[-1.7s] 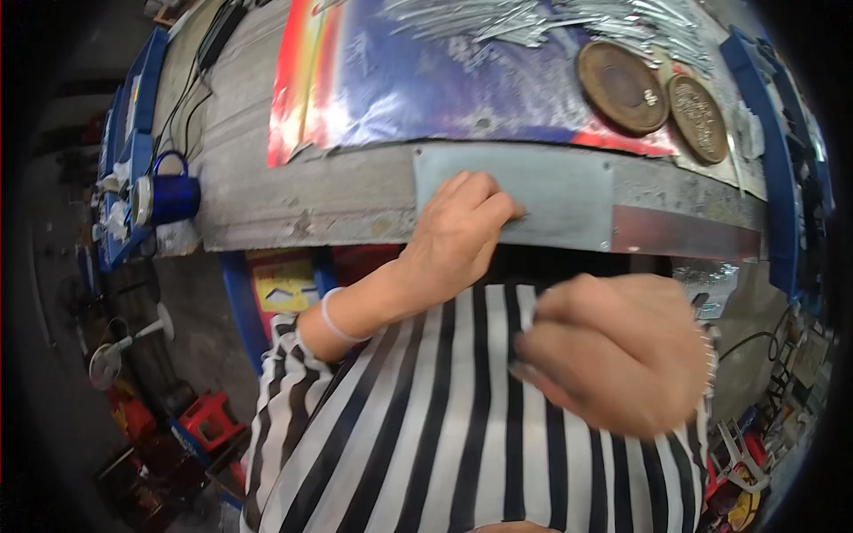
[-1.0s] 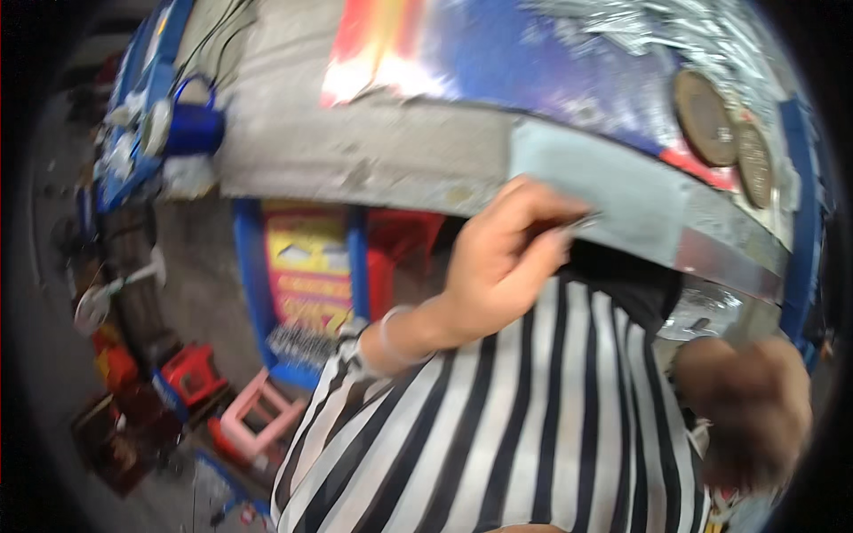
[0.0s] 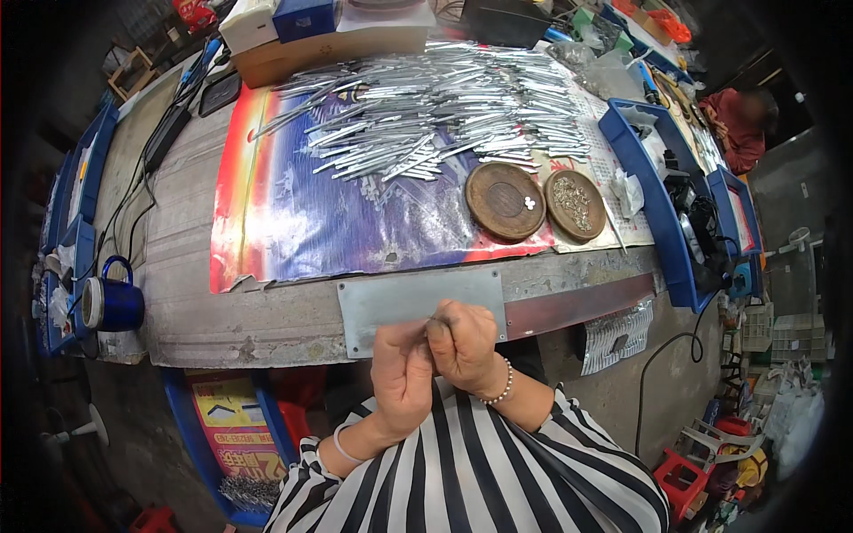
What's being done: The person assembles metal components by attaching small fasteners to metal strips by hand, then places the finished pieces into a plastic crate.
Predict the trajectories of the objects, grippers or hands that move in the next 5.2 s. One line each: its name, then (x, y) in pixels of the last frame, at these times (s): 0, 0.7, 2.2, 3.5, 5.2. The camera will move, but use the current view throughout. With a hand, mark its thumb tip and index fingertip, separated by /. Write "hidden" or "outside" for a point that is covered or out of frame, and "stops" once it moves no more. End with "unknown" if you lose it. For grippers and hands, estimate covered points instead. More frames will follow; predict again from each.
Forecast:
thin silver metal strip: (428, 330) (420, 333) (423, 337) (407, 350) (273, 510)
left hand: (424, 344)/(422, 323) (419, 352)/(416, 335) (416, 357)/(413, 341) (400, 369)/(397, 348) (283, 509)/(262, 503)
right hand: (422, 321)/(438, 328) (418, 335)/(433, 321) (426, 330)/(427, 330) (403, 352)/(414, 343) (366, 410)/(366, 391)

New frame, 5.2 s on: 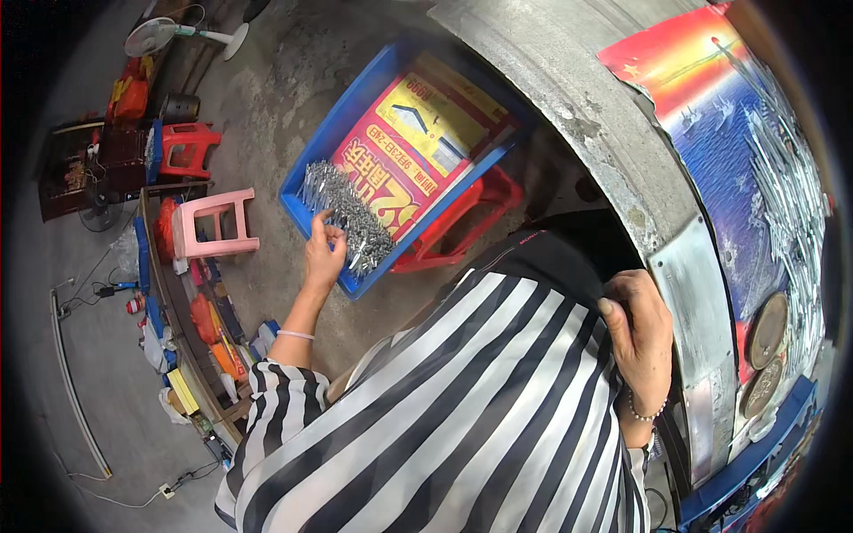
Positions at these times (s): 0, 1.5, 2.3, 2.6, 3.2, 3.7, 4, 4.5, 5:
thin silver metal strip: hidden (752, 89) (757, 126) (721, 171) (695, 216) (698, 224) (697, 230) (673, 226) (691, 296)
left hand: (338, 235)/(329, 211) (737, 76)/(740, 68) (755, 123)/(757, 122) (714, 179)/(718, 171) (686, 221)/(689, 214) (689, 229)/(691, 221) (690, 237)/(690, 229) (674, 226)/(680, 219) (690, 295)/(694, 289)
right hand: (604, 300)/(617, 287) (705, 366)/(709, 369) unknown

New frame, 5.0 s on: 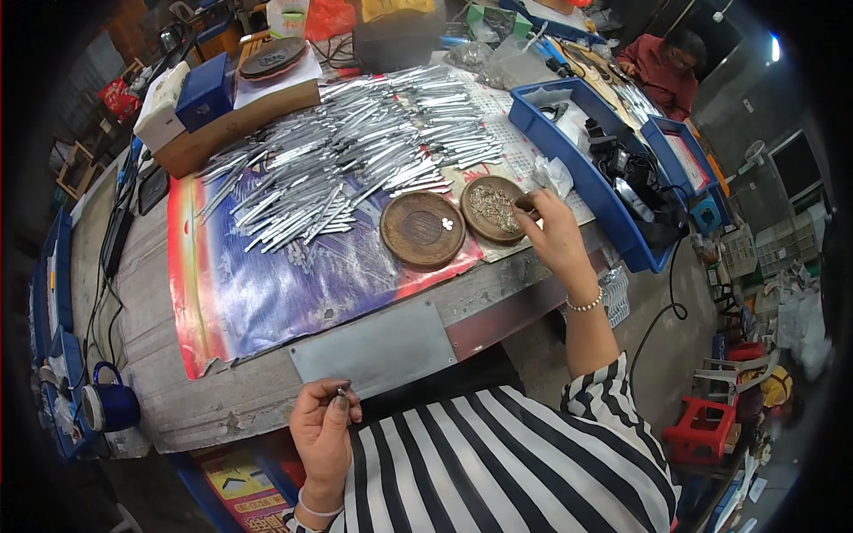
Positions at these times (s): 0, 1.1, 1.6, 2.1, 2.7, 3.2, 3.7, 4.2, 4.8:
thin silver metal strip: (341, 393) (388, 369) (390, 383) (380, 379) (379, 393) (399, 384) (376, 382) (376, 377) (383, 364)
left hand: (337, 399)/(339, 386) (380, 370)/(396, 363) (378, 379)/(390, 379) (365, 374)/(383, 384) (375, 382)/(377, 393) (388, 388)/(397, 390) (369, 383)/(384, 377) (370, 376)/(385, 373) (376, 373)/(383, 361)
right hand: (522, 215)/(525, 202) (493, 230)/(487, 239) (397, 360)/(404, 355) (386, 365)/(396, 360) (382, 378)/(390, 368) (401, 383)/(396, 373) (459, 244)/(458, 229) (454, 259)/(454, 233) (427, 344)/(425, 327)

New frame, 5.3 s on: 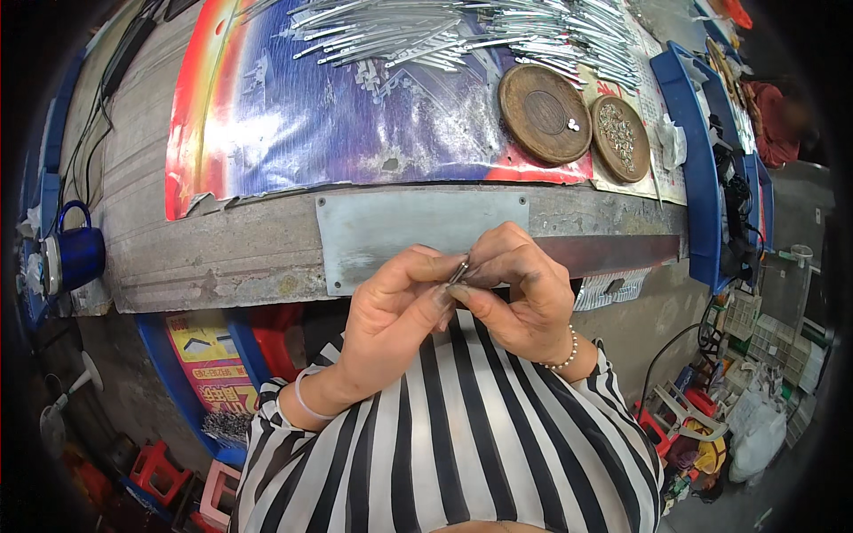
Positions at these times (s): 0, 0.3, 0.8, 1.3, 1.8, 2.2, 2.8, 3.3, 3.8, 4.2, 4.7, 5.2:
thin silver metal strip: (456, 276) (462, 285) (457, 287) (458, 308) (443, 309) (442, 310) (349, 253) (339, 253) (390, 237) (427, 286) (422, 304) (427, 308)
left hand: (442, 291)/(463, 262) (447, 301)/(469, 272) (440, 306)/(459, 278) (442, 325)/(456, 304) (436, 330)/(435, 310) (430, 326)/(433, 310) (323, 260)/(340, 253) (326, 265)/(340, 258) (369, 244)/(385, 238) (415, 300)/(417, 276) (419, 322)/(412, 295) (420, 330)/(415, 303)
right hand: (456, 291)/(476, 279) (457, 300)/(483, 291) (463, 296)/(476, 270) (443, 307)/(462, 298) (460, 279)/(529, 212) (480, 267)/(555, 192) (474, 355)/(488, 338) (473, 382)/(480, 359) (461, 388)/(467, 366) (436, 305)/(446, 284) (410, 301)/(435, 297) (421, 306)/(447, 289)

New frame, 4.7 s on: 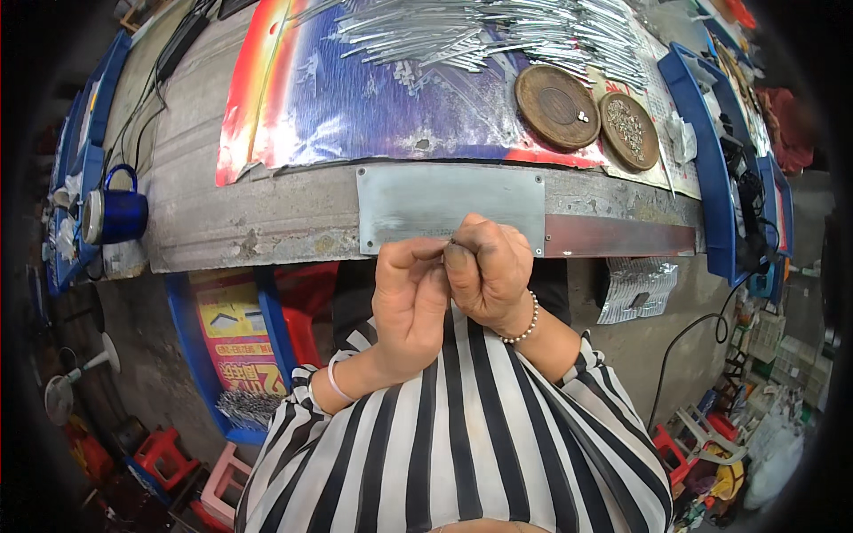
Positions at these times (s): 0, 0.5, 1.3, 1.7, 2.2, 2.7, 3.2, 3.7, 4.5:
thin silver metal strip: (444, 253) (448, 257) (439, 256) (435, 263) (436, 256) (438, 251) (395, 268) hidden hidden
left hand: (441, 271)/(436, 243) (441, 280)/(438, 252) (429, 275)/(425, 252) (430, 282)/(425, 258) (426, 279)/(423, 256) (425, 278)/(426, 244) (391, 287)/(386, 261) (252, 381)/(244, 367) (196, 321)/(193, 306)
right hand: (433, 248)/(456, 249) (443, 255)/(467, 237) (431, 259)/(448, 249) (443, 266)/(453, 251) (440, 261)/(449, 250) (439, 244)/(440, 241) (394, 262)/(402, 252) (387, 278)/(381, 272) (419, 289)/(422, 267)

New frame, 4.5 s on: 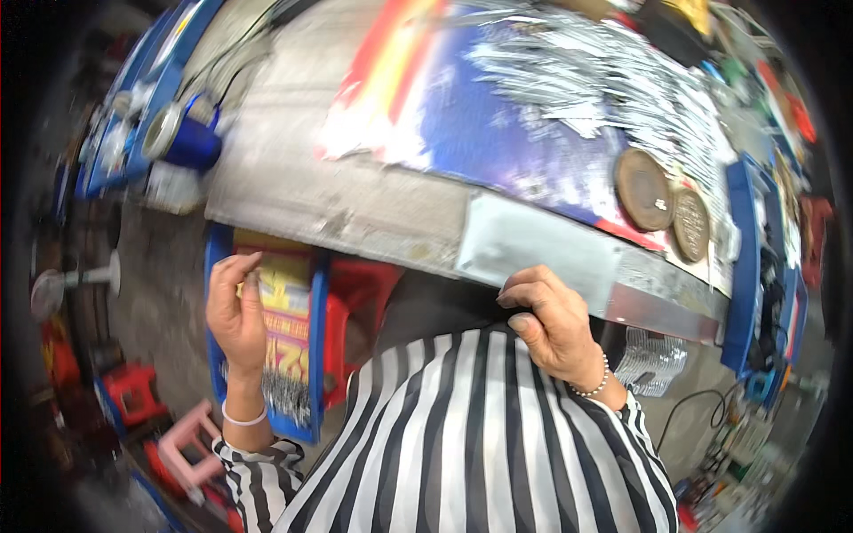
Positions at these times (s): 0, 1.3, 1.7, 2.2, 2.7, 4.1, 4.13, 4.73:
thin silver metal strip: hidden (476, 14) (452, 153) (534, 279) (612, 275) (605, 285) (605, 284) (608, 294)
left hand: (251, 276)/(254, 259) (456, 20)/(463, 18) (452, 138)/(468, 121) (538, 265)/(548, 260) (606, 274)/(612, 282) (599, 289)/(593, 292) (600, 288)/(593, 292) (599, 293)/(599, 297)
right hand: (509, 318)/(515, 299) (600, 290)/(612, 286) (701, 246)/(707, 240) (702, 229)/(705, 229) (672, 256)/(663, 257) (611, 297)/(612, 288) (610, 296)/(611, 287) (619, 301)/(610, 287)

